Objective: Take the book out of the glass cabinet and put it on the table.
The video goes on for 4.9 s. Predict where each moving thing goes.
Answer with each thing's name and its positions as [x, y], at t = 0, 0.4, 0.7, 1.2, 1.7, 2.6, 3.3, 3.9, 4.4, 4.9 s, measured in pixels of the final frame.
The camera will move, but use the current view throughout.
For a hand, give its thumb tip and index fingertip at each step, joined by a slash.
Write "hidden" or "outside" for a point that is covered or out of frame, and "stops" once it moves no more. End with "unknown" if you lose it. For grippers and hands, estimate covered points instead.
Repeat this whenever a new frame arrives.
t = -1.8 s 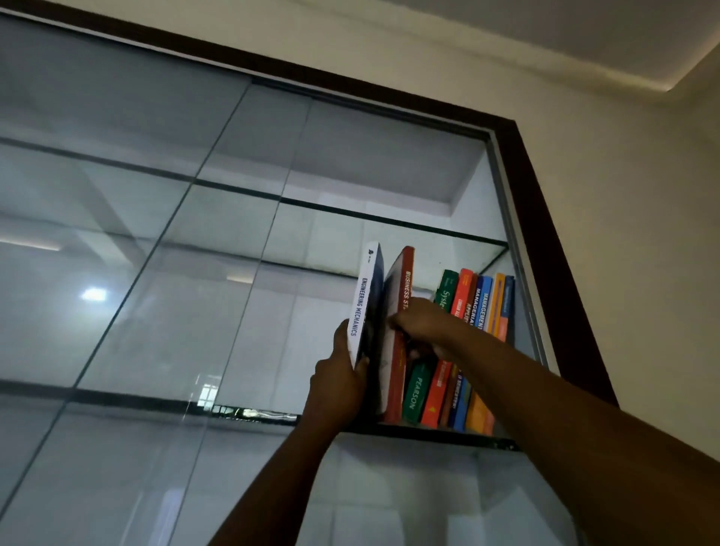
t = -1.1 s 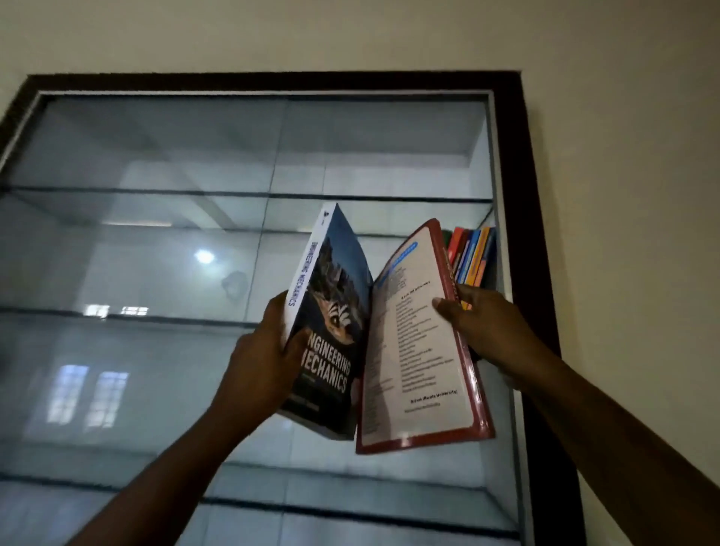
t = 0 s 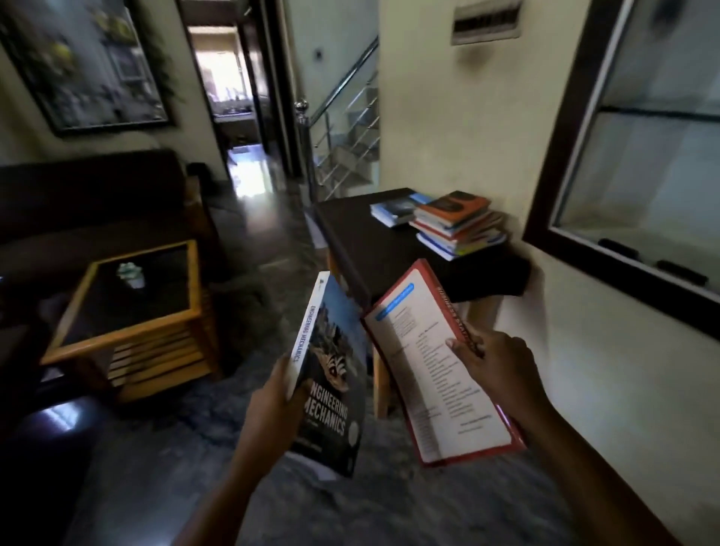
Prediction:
Engineering Mechanics book: [328, 377] [287, 271] [294, 215] [323, 173] [324, 174] [323, 168] [328, 167] [364, 177] [376, 182] [370, 183]
red and yellow Business Statistics book: [439, 366] [372, 279] [363, 236] [394, 196] [395, 222] [400, 217] [415, 205] stops
left hand: [305, 373]/[291, 341] [272, 264]/[264, 248] [282, 215]/[279, 203] [318, 171]/[321, 167] [322, 180]/[327, 176] [322, 178]/[328, 175] [326, 174]/[332, 176] [343, 212]/[349, 220] [344, 211]/[350, 217] [334, 224]/[345, 224]
right hand: [440, 332]/[443, 316] [362, 246]/[367, 247] [354, 207]/[360, 206] [378, 166]/[383, 164] [360, 216]/[371, 214] [376, 210]/[385, 213] [345, 189]/[347, 197] [385, 195]/[393, 201] [395, 203]/[407, 211] [325, 260]/[332, 261]

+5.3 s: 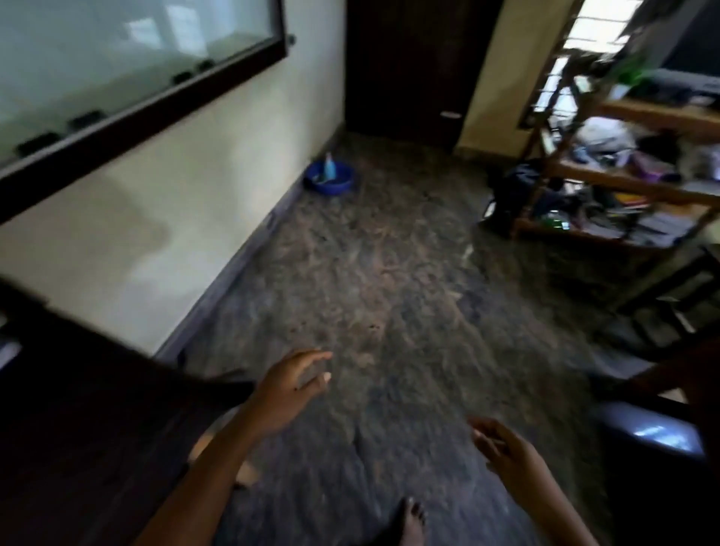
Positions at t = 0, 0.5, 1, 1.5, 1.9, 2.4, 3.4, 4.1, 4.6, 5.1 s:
left hand: [332, 375]/[335, 358] [417, 248]/[418, 238] [342, 99]/[336, 97] outside outside outside outside outside outside outside
right hand: [469, 438]/[465, 428] [497, 253]/[496, 246] [399, 93]/[397, 87] outside outside outside outside outside outside outside

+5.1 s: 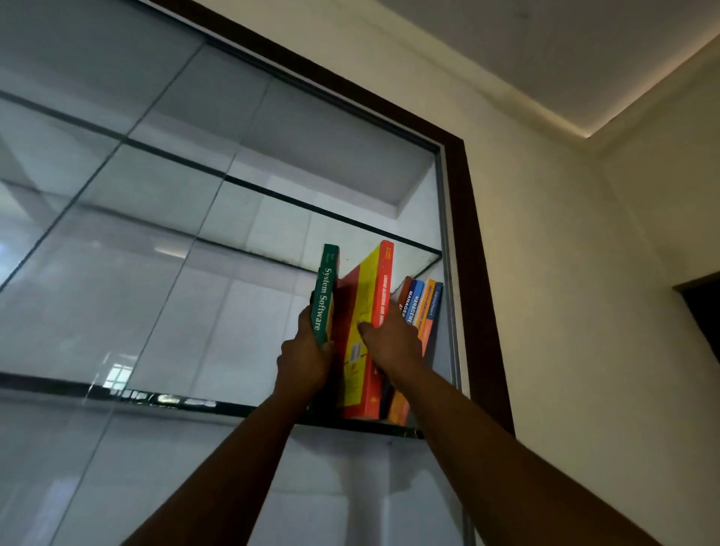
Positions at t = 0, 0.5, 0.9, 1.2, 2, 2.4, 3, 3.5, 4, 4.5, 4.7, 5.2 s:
green System Software book: [325, 315] [346, 261] hidden hidden hidden hidden hidden hidden hidden hidden hidden hidden
red and yellow Mathematics book: [366, 332] [537, 305] hidden hidden hidden hidden hidden hidden hidden hidden hidden hidden
left hand: [331, 335]/[309, 301] [316, 261]/[286, 185] unknown
right hand: [361, 318]/[377, 301] [509, 260]/[496, 251] unknown

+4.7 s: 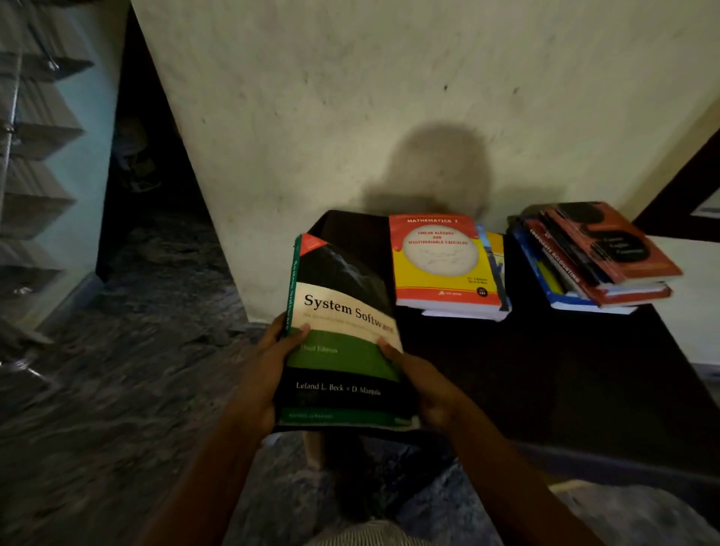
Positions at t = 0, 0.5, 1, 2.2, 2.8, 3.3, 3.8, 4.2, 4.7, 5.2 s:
green System Software book: [347, 335] [431, 253] [448, 261] hidden hidden hidden hidden hidden hidden hidden
left hand: [310, 329]/[312, 313] [371, 239]/[381, 249] [407, 229]/[432, 241] outside outside outside outside outside outside outside
right hand: [374, 345]/[364, 358] [469, 242]/[464, 245] [473, 249]/[479, 255] outside outside outside outside outside outside outside

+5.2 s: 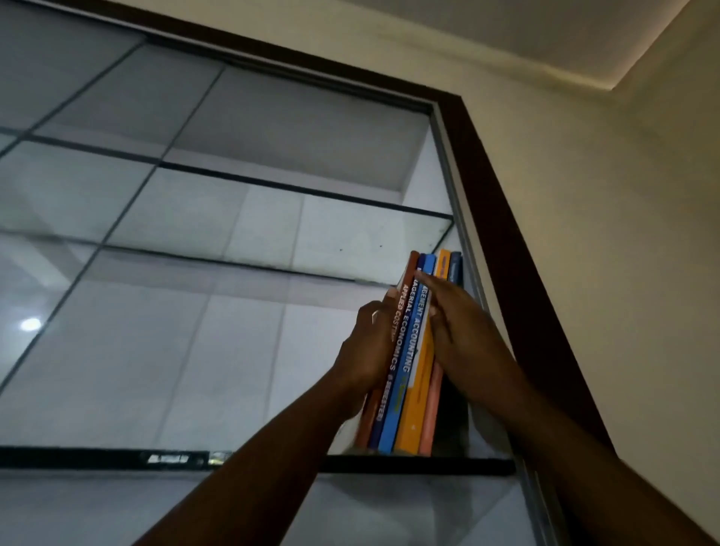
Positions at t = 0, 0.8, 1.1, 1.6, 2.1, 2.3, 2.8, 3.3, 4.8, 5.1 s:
Managerial Economics and Applied Costing books: [391, 351] [376, 350] [360, 349] [363, 347] [350, 347] [351, 339] [321, 300] [325, 111] hidden hidden
blue Management Accounting book: [407, 353] [407, 353] [407, 353] [404, 355] [392, 351] [392, 346] [399, 318] [571, 262] hidden hidden
left hand: [410, 284]/[402, 305] [377, 304]/[387, 308] [380, 310]/[362, 298] [371, 311]/[361, 297] [355, 314]/[333, 303] [369, 352]/[318, 313] [327, 314]/[298, 280] [322, 19]/[274, 18] unknown
right hand: [426, 305]/[414, 270] [382, 229]/[368, 223] [360, 207]/[347, 222] [383, 235]/[395, 242] [368, 290]/[381, 290] [367, 329]/[382, 318] [416, 273]/[421, 273] [620, 116]/[584, 155] unknown

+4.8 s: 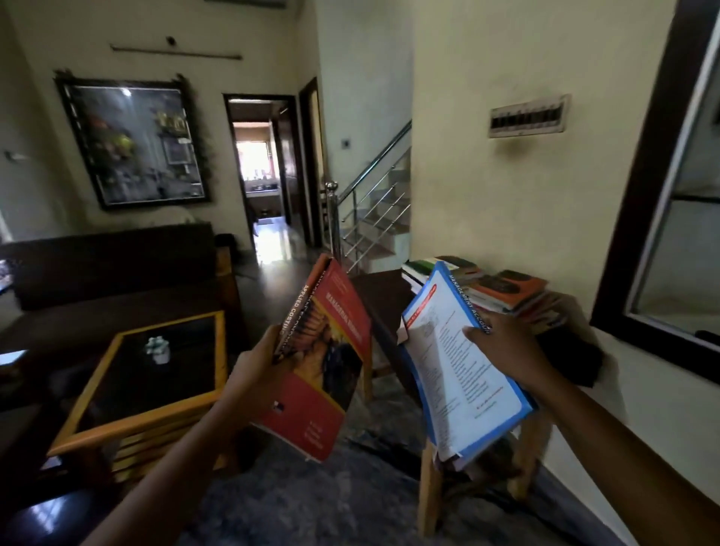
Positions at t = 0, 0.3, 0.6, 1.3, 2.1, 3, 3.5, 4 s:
Managerial Economics and Applied Costing books: [318, 360] [303, 302] [309, 274] [402, 237] [384, 219] stops
blue Management Accounting book: [461, 366] [411, 310] [395, 284] [455, 260] [447, 263] [448, 275] [442, 231] [441, 265]
left hand: [297, 352]/[294, 331] [289, 291]/[289, 279] [296, 271]/[298, 260] [407, 239]/[409, 239] [427, 233]/[436, 230] [432, 227]/[437, 238] [424, 211]/[435, 221] [423, 222]/[428, 229]
right hand: [459, 327]/[466, 321] [400, 272]/[407, 269] [386, 252]/[392, 252] [436, 226]/[445, 225] [421, 221]/[421, 218] [430, 237]/[437, 236] [408, 221]/[419, 210] [429, 242]/[435, 247]

